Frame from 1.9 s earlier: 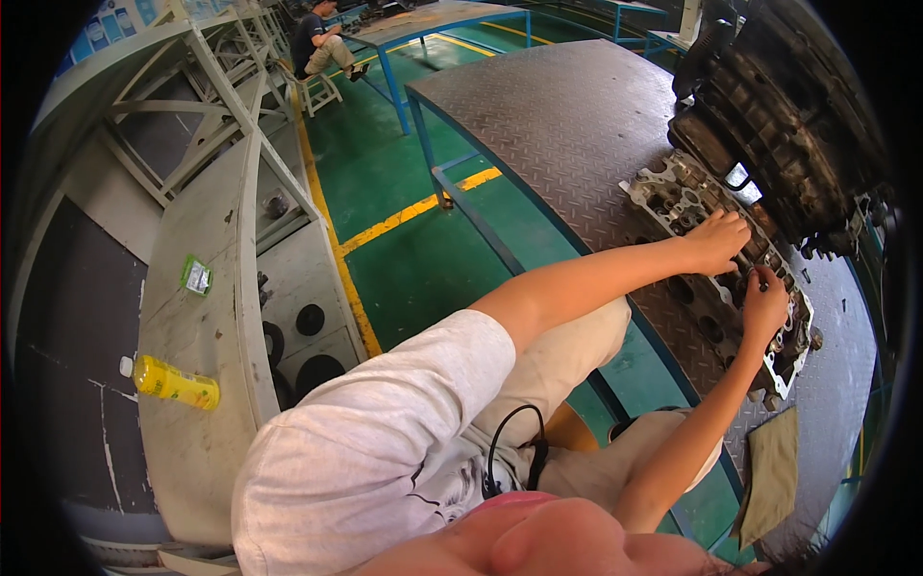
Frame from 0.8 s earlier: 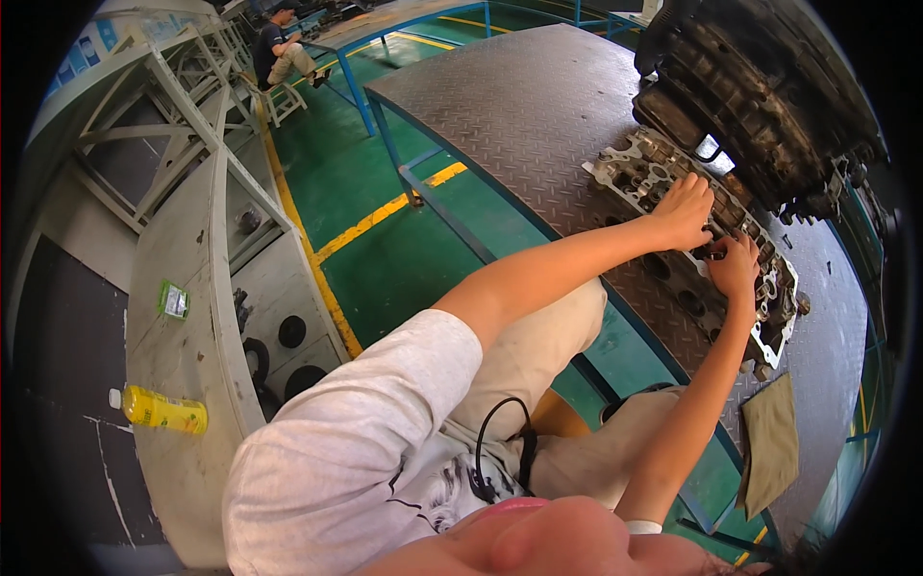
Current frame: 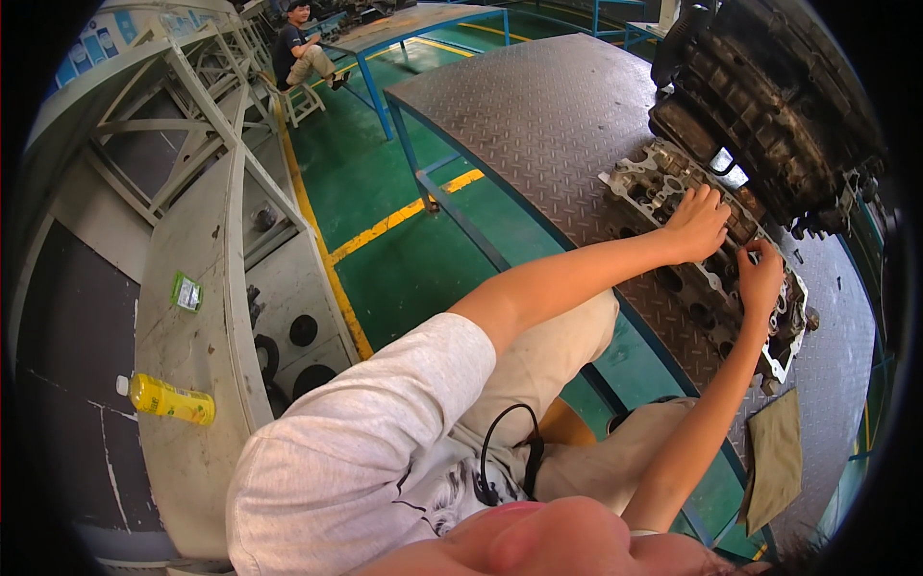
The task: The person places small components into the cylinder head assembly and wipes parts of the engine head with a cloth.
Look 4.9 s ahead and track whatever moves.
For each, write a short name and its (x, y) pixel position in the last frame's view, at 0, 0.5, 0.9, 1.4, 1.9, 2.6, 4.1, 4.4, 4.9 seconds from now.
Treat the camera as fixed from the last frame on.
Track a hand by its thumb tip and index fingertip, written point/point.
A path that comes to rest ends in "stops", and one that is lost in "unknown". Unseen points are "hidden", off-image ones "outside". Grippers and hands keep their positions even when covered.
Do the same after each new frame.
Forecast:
left hand: (724, 233)/(718, 217) (726, 239)/(718, 230) (723, 238)/(715, 222) (716, 231)/(712, 217) (708, 208)/(704, 201) (703, 210)/(703, 207) (738, 247)/(736, 240) (731, 245)/(730, 237) (720, 277)/(715, 258)

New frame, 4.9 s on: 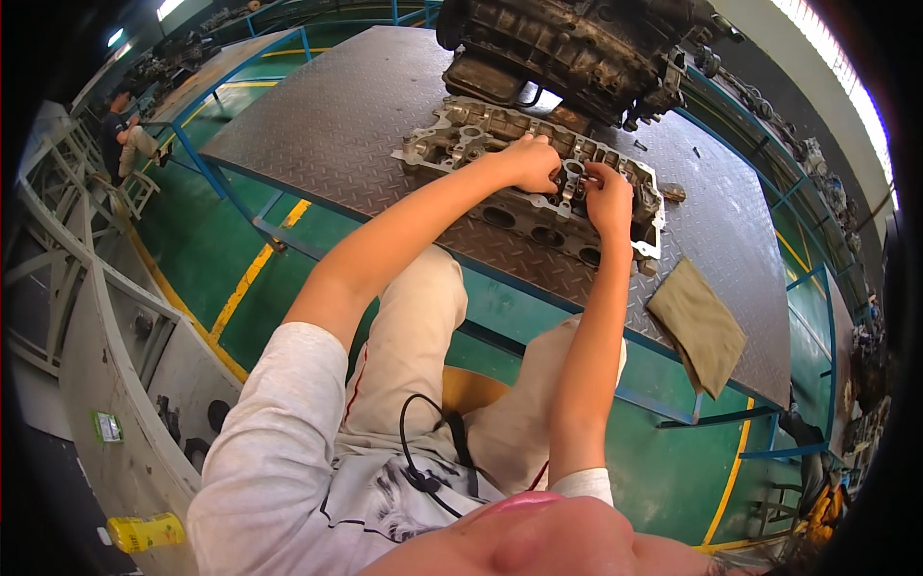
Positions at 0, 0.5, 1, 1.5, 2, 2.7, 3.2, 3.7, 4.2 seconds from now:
left hand: (552, 195)/(541, 181) (549, 190)/(560, 170) (547, 162)/(545, 154) (539, 180)/(538, 167) (552, 161)/(553, 161) (529, 154)/(547, 152) (538, 299)/(549, 293) (485, 374)/(491, 372) (518, 390)/(518, 381)
right hand: (592, 183)/(589, 167) (618, 182)/(619, 169) (652, 193)/(654, 177) (588, 195)/(597, 190) (596, 194)/(596, 189) (596, 190)/(596, 168) (624, 174)/(624, 165) (603, 184)/(597, 163) (619, 168)/(617, 160)

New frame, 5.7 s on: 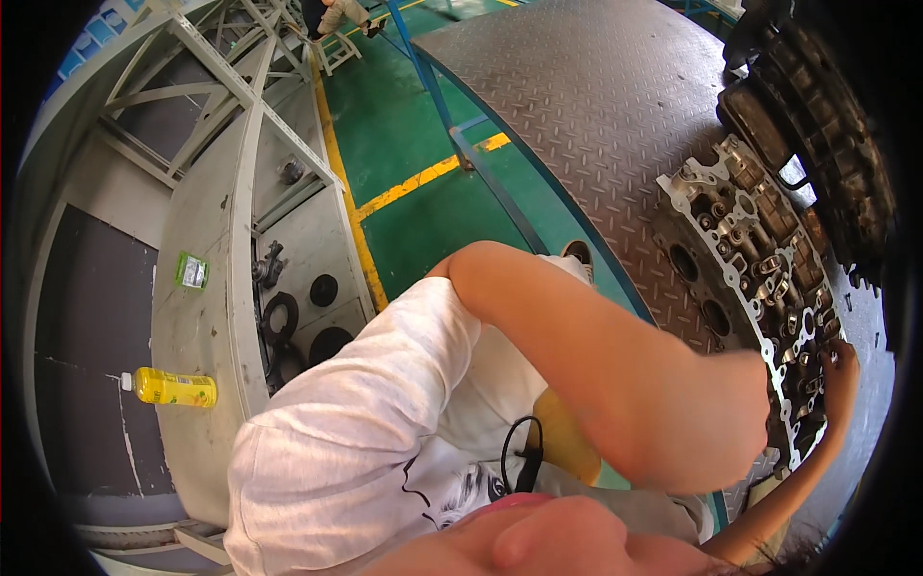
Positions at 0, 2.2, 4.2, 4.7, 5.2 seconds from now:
left hand: (684, 454)/(702, 437) (602, 456)/(601, 444) (595, 450)/(595, 452) (606, 449)/(605, 451) (601, 473)/(607, 461)
right hand: (830, 358)/(837, 343) (834, 360)/(841, 349) (834, 369)/(836, 350) (842, 361)/(842, 350) (829, 375)/(840, 362)

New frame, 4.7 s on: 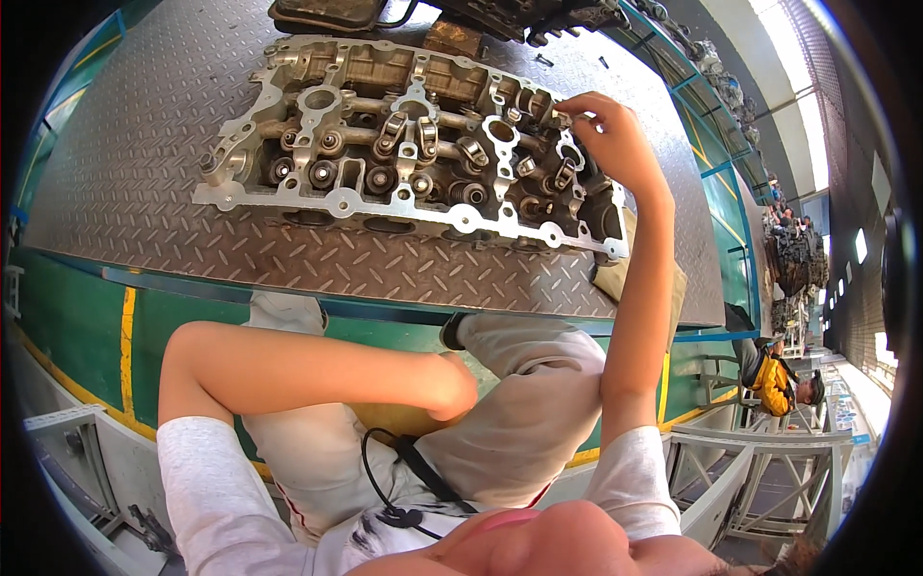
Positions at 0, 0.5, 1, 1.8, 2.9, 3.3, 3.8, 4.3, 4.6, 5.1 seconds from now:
left hand: (432, 406)/(435, 403) (459, 409)/(452, 394) (450, 409)/(435, 396) (448, 412)/(431, 399) (445, 435)/(437, 421) (444, 433)/(435, 416) (445, 444)/(441, 425) (442, 434)/(434, 415) (436, 430)/(428, 411) (444, 431)/(433, 416)
right hand: (579, 121)/(568, 112) (573, 138)/(576, 118) (572, 120)/(567, 108) (555, 119)/(557, 110) (561, 123)/(553, 116) (562, 124)/(553, 116) (551, 120)/(543, 117) (549, 118)/(546, 110) (537, 121)/(541, 109) (552, 119)/(559, 114)

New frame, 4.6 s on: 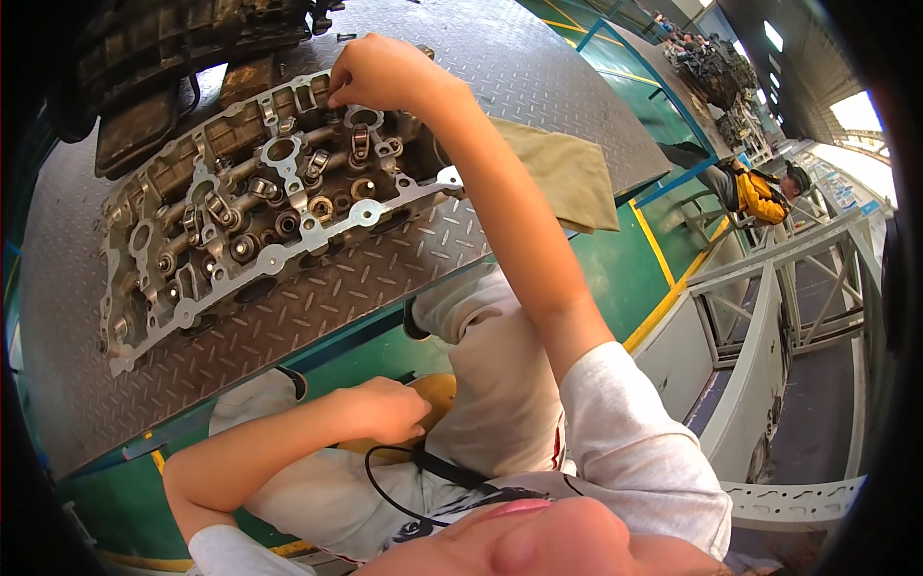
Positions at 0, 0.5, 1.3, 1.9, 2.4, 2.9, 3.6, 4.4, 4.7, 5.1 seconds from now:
right hand: (337, 104)/(338, 89) (341, 94)/(350, 84) (331, 93)/(351, 79) (344, 100)/(354, 88) (340, 112)/(355, 93) (345, 91)/(352, 78) (347, 82)/(346, 73) (368, 82)/(368, 72) (344, 159)/(332, 135) (350, 160)/(347, 131)

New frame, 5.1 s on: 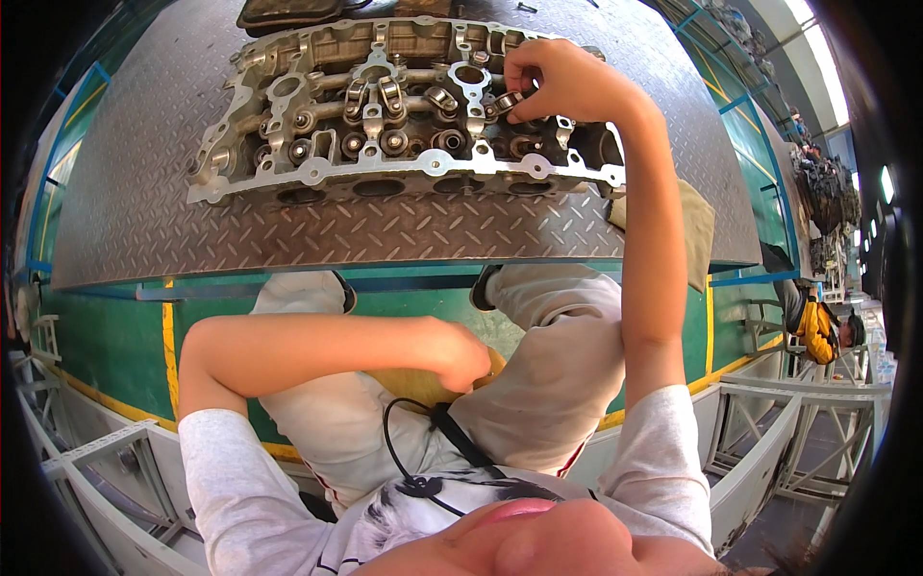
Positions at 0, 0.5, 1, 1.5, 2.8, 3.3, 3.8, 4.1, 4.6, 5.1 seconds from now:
steel roller rocker arm: (506, 102) (507, 107) (503, 113) (490, 114) (490, 114) (490, 116) (495, 120) (494, 107) (498, 103) (510, 91)
left hand: (471, 394)/(457, 374) (471, 393)/(454, 375) (471, 392)/(454, 373) (496, 384)/(488, 370) (483, 389)/(472, 372) (482, 387)/(471, 372) (483, 387)/(472, 372) (489, 380)/(480, 363) (497, 116)/(497, 92) (501, 103)/(487, 81)
right hand: (519, 116)/(526, 90) (531, 123)/(538, 107) (533, 111)/(529, 91) (547, 88)/(556, 85) (521, 112)/(517, 91) (494, 136)/(514, 111) (509, 133)/(519, 113) (517, 123)/(527, 103) (520, 116)/(524, 99) (546, 136)/(537, 115)

